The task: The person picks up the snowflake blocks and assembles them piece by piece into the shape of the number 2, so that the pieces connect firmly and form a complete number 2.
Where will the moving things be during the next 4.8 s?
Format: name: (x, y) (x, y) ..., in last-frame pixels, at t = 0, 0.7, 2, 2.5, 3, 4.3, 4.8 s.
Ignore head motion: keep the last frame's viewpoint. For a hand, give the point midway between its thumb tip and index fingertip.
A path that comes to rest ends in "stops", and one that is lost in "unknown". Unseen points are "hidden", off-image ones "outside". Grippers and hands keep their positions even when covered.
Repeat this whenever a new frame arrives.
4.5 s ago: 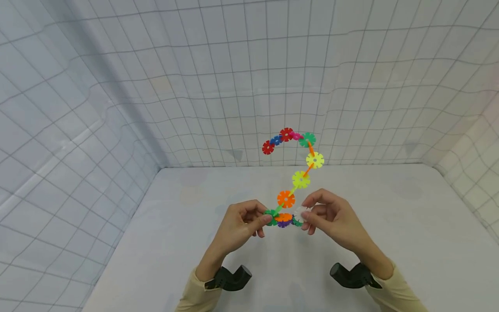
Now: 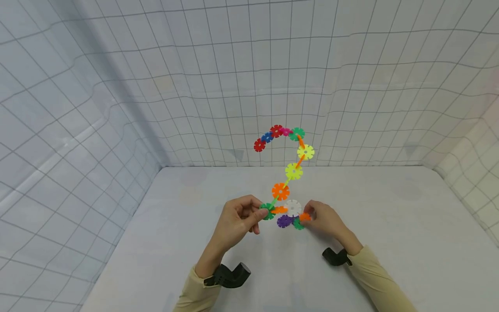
multicolored snowflake block chain shaped like a 2: (292, 172) (290, 171) (295, 176) (297, 178) (300, 180) (300, 176) (300, 175)
orange snowflake block: (305, 218) (309, 206) (312, 214) (311, 215) (310, 219) (311, 212) (310, 212)
left hand: (259, 213) (258, 213) (260, 216) (260, 218) (262, 219) (266, 216) (280, 223)
right hand: (295, 219) (299, 207) (309, 219) (308, 221) (306, 224) (307, 215) (305, 218)

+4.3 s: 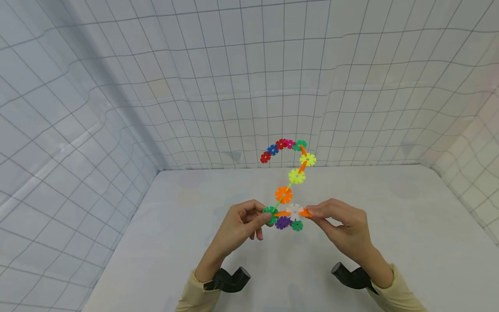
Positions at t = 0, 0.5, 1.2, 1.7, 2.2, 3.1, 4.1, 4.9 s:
multicolored snowflake block chain shaped like a 2: (295, 177) (295, 176) (291, 178) (279, 172) (279, 171) (275, 168) (284, 175) (286, 178)
white snowflake block: (296, 211) (295, 211) (285, 211) (273, 204) (272, 204) (267, 201) (274, 207) (277, 213)
orange snowflake block: (306, 213) (305, 213) (296, 216) (285, 206) (284, 207) (280, 203) (288, 210) (290, 215)
green snowflake block: (297, 225) (297, 225) (297, 225) (297, 225) (296, 224) (303, 203) (304, 212) (304, 215)
left hand: (262, 217) (276, 224) (280, 216) (268, 209) (266, 209) (262, 206) (268, 211) (271, 218)
right hand: (302, 216) (300, 219) (293, 220) (288, 211) (287, 225) (298, 203) (300, 212) (299, 216)

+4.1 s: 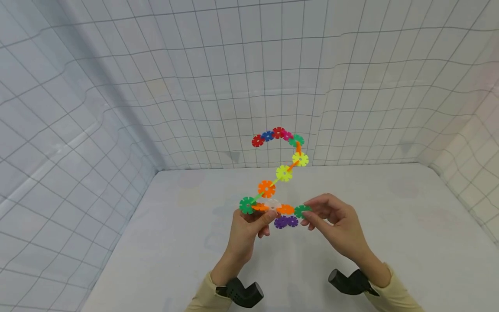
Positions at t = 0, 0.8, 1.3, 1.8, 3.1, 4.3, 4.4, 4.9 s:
white snowflake block: (273, 206) (275, 212) (276, 213) (275, 213) (273, 207) (266, 203) stops
orange snowflake block: (286, 210) (289, 214) (288, 216) (287, 216) (285, 211) (277, 206) stops
green snowflake block: (302, 211) (301, 215) (301, 217) (301, 216) (297, 211) (289, 207) (288, 206) (286, 204)
right hand: (298, 212) (297, 216) (296, 218) (295, 217) (293, 209) (276, 223) (277, 224) (282, 216)

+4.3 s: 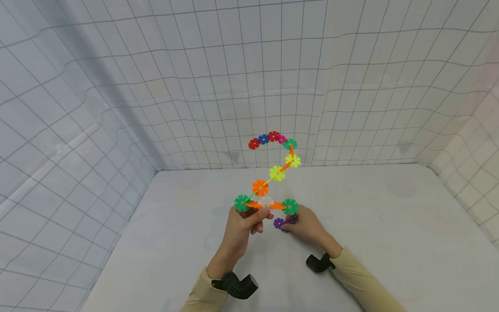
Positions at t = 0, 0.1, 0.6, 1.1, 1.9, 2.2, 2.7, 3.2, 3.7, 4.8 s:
purple snowflake block: (288, 221) (289, 221) (292, 218) (301, 211) (303, 211) (303, 211) (304, 212) stops
right hand: (276, 223) (277, 224) (283, 216) (294, 211) (299, 215) (300, 216) (298, 217) (300, 217) stops

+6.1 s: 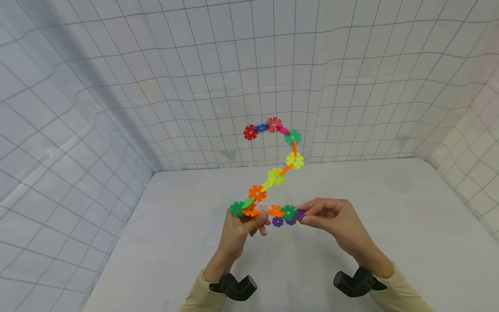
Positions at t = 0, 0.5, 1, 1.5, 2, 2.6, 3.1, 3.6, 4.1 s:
purple snowflake block: (301, 214) (305, 210) (305, 211) (311, 204) (307, 209) (299, 214) (303, 209) (300, 212) (301, 214)
left hand: (260, 215) (264, 216) (263, 213) (258, 210) (269, 213) (278, 218) (272, 214) stops
right hand: (296, 217) (299, 218) (301, 217) (302, 206) (296, 209) (289, 216) (294, 210) (295, 216) (297, 219)

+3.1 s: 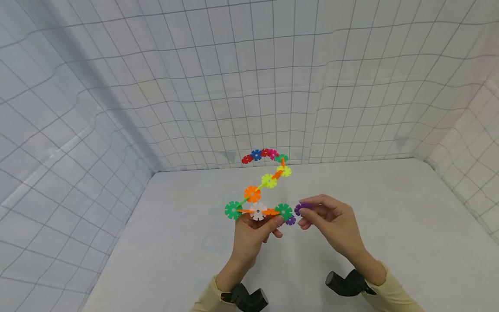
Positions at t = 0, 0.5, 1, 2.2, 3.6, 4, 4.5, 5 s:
purple snowflake block: (302, 209) (299, 212) (300, 214) (298, 217) stops
right hand: (294, 210) (294, 216) (297, 219) (296, 219) (292, 230) stops

